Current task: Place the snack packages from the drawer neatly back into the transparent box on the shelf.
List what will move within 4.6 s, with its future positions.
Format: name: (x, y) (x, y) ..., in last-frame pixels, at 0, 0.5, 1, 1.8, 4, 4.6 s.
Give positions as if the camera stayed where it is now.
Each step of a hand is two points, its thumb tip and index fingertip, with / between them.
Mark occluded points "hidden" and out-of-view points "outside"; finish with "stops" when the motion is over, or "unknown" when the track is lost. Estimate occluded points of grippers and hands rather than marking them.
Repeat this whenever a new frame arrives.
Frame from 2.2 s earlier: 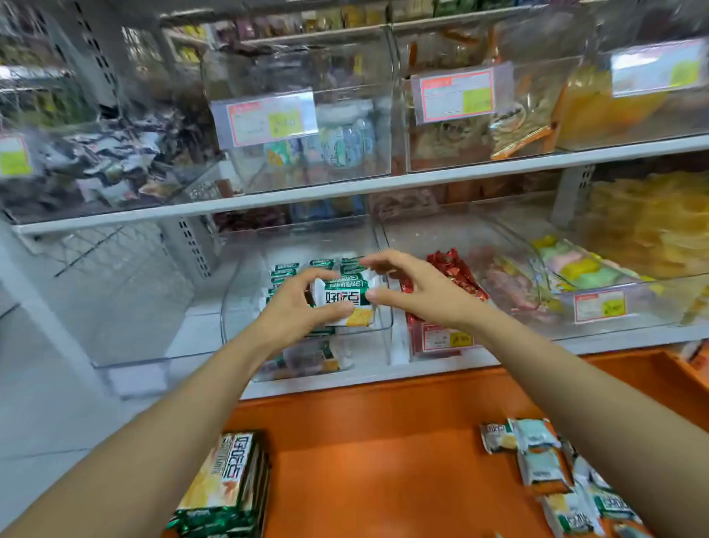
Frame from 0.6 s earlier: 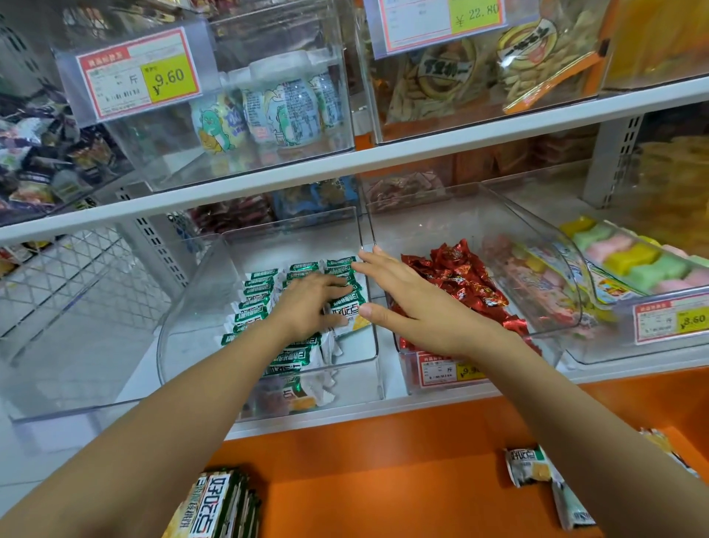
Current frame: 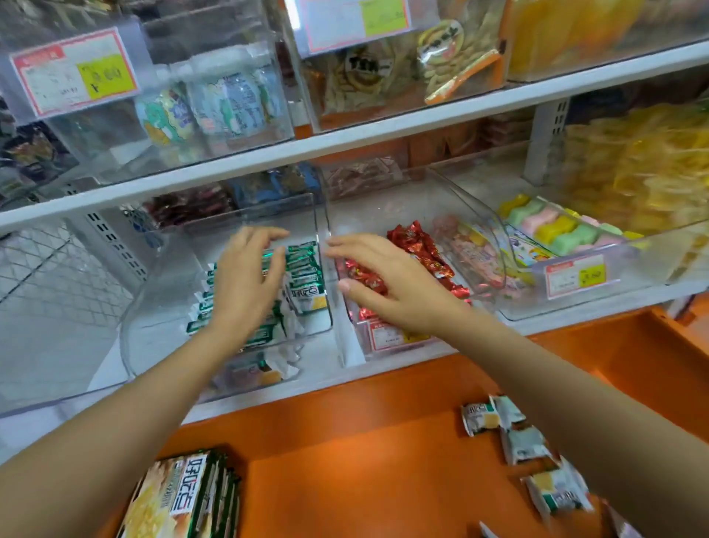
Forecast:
green-white cracker packet: hidden outside (435, 534) (401, 453) (374, 500) (317, 465)
green-white cracker packet: hidden outside (474, 515) (442, 452) (400, 521) (341, 480)
green-white cracker packet: hidden outside outside outside outside (390, 463)

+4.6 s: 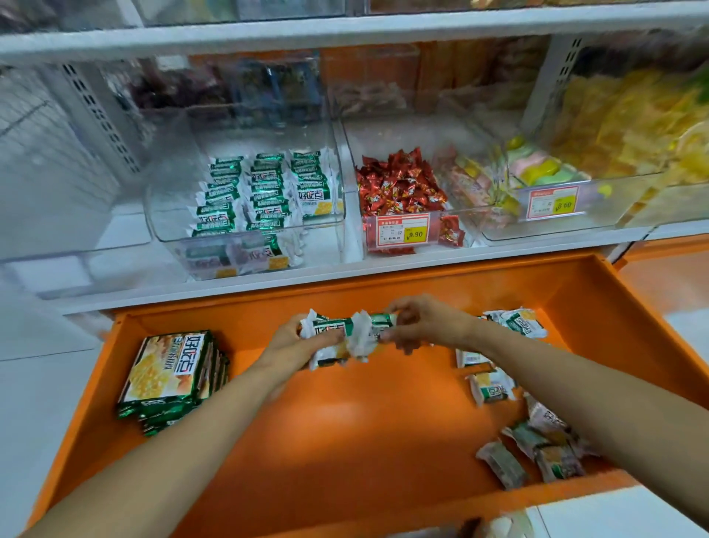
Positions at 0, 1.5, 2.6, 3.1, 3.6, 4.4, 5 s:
green-white cracker packet: (329, 342) (310, 184) (316, 211) (317, 214) (318, 212) hidden hidden
green-white cracker packet: (371, 331) (342, 136) (357, 152) (357, 154) (356, 155) (318, 208) (314, 242)
left hand: (351, 327)/(325, 315) (317, 187)/(302, 161) (317, 221)/(306, 194) (308, 224)/(308, 206) (313, 212)/(312, 196) (315, 214)/(307, 197) (316, 241)/(316, 209)
right hand: (380, 335)/(378, 328) (349, 140)/(348, 143) (359, 153)/(364, 147) (358, 153)/(364, 148) (358, 157)/(365, 150) (334, 165)/(329, 143) (342, 170)/(333, 148)

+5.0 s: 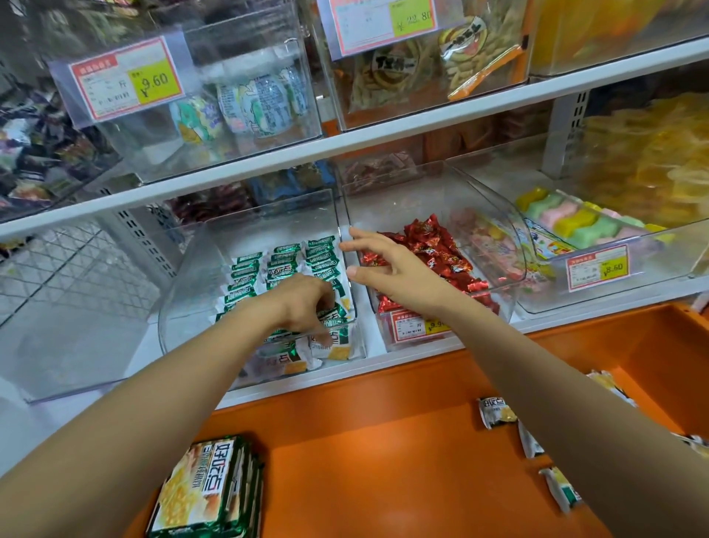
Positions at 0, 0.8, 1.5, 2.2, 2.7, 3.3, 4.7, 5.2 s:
green-white cracker packet: (335, 336) (333, 319) (331, 315) (328, 328) stops
green-white cracker packet: (528, 443) (528, 443) (528, 443) (528, 443) (528, 443) (487, 440) (376, 493) outside
green-white cracker packet: (527, 402) (527, 402) (527, 402) (527, 402) (528, 400) (485, 422) stops
green-white cracker packet: hidden hidden hidden hidden hidden (519, 456) (429, 444) (377, 423)
left hand: (335, 339)/(333, 302) (338, 323)/(341, 290) (336, 323)/(336, 285) (454, 491)/(457, 455) (448, 513)/(453, 474) (466, 484)/(472, 430) (399, 442)/(401, 440) (337, 410)/(367, 416)
right hand: (348, 271)/(337, 248) (342, 294)/(330, 248) (341, 298)/(331, 246) (530, 451)/(519, 403) (526, 418)/(531, 395) (524, 424)/(529, 391) (426, 433)/(414, 405) (387, 439)/(400, 421)

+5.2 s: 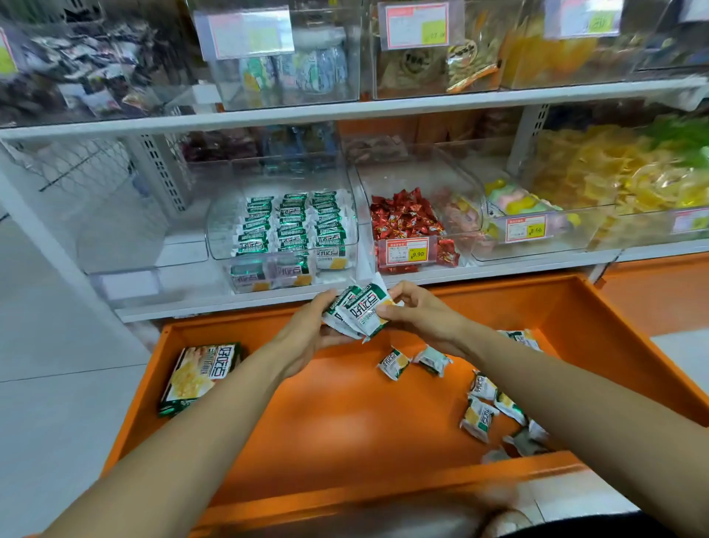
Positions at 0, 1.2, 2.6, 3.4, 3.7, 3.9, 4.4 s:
green-white cracker packet: (393, 364) (393, 364) (393, 364) (393, 364) (393, 364) (393, 364) (391, 387)
green-white cracker packet: (432, 359) (432, 359) (432, 359) (432, 359) (432, 359) (432, 359) (427, 390)
green-white cracker packet: (367, 308) (330, 244) (330, 254) (327, 258) stops
left hand: (343, 293)/(361, 302) (338, 241)/(329, 227) (297, 257)/(304, 240) (285, 259)/(288, 244) (358, 339)/(364, 334) (385, 382)/(395, 359) (400, 385)/(390, 366)
right hand: (375, 313)/(384, 304) (354, 220)/(348, 204) (305, 254)/(328, 254) (311, 255)/(309, 236) (402, 339)/(400, 333) (434, 361)/(431, 343) (421, 391)/(432, 359)

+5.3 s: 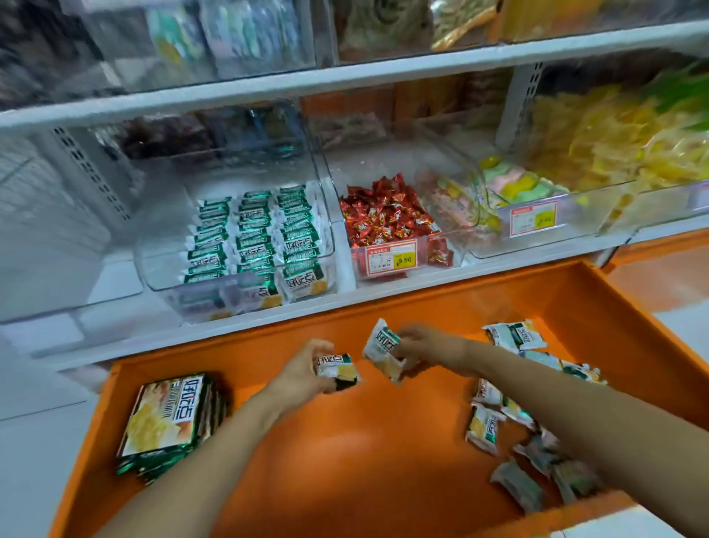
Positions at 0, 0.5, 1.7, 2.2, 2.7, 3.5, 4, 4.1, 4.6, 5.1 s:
green-white cracker packet: (337, 371) (300, 364) hidden hidden hidden hidden hidden hidden hidden hidden
green-white cracker packet: (383, 349) (337, 358) (199, 188) stops
green-white cracker packet: hidden hidden hidden hidden hidden (433, 362) (425, 370) (424, 370) (408, 381) (399, 389)
green-white cracker packet: hidden hidden hidden hidden (496, 329) (496, 329) (496, 329) (496, 329) (453, 347) (442, 362)
green-white cracker packet: hidden hidden hidden hidden (522, 328) (522, 328) (520, 327) (522, 330) (481, 340) (470, 350)
green-white cracker packet: hidden hidden hidden hidden hidden (472, 398) (449, 403) (448, 404) (438, 426) (438, 426)
green-white cracker packet: hidden hidden hidden hidden (473, 403) (473, 403) (451, 429) (450, 432) (416, 459) (416, 459)
green-white cracker packet: hidden hidden hidden hidden hidden (412, 402) (394, 400) (394, 402) (384, 434) (384, 434)
left hand: (335, 392)/(338, 352) (334, 388)/(329, 333) (163, 236)/(167, 215) (191, 264)/(199, 249) (402, 429)/(408, 400) (465, 442)/(456, 382) (459, 426)/(444, 372) (458, 424)/(442, 372) (426, 431)/(416, 392) (410, 397)/(395, 374)
right hand: (391, 352)/(387, 352) (345, 351)/(333, 342) (202, 191)/(199, 164) (210, 237)/(206, 237) (473, 382)/(480, 341) (509, 362)/(546, 356) (485, 345)/(503, 328) (484, 354)/(508, 335) (455, 354)/(466, 344) (435, 376)/(440, 354)

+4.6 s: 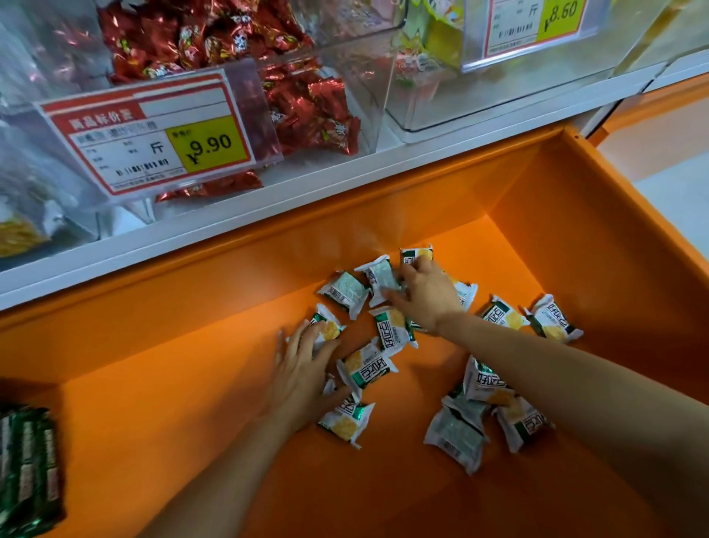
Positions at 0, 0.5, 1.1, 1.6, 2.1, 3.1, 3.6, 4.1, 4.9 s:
green-white cracker packet: (323, 326) (312, 339) (289, 329) (142, 396) hidden hidden hidden hidden hidden
green-white cracker packet: (379, 278) (366, 300) (339, 311) (182, 370) outside outside outside stops
green-white cracker packet: (417, 260) (403, 272) stops
green-white cracker packet: (367, 367) (367, 367) (367, 367) (367, 367) (367, 367) (367, 367) (367, 367) (353, 376) (199, 345)
green-white cracker packet: (326, 386) (326, 386) (326, 386) (326, 386) (326, 386) (326, 386) (326, 386) (294, 397) (154, 354)
left hand: (348, 391)/(335, 341) (325, 352)/(304, 323) (301, 354)/(281, 318) (146, 415)/(150, 348) unknown
right hand: (383, 286)/(398, 268) (357, 318)/(364, 285) (336, 315)/(345, 294) (159, 364)/(183, 317) unknown

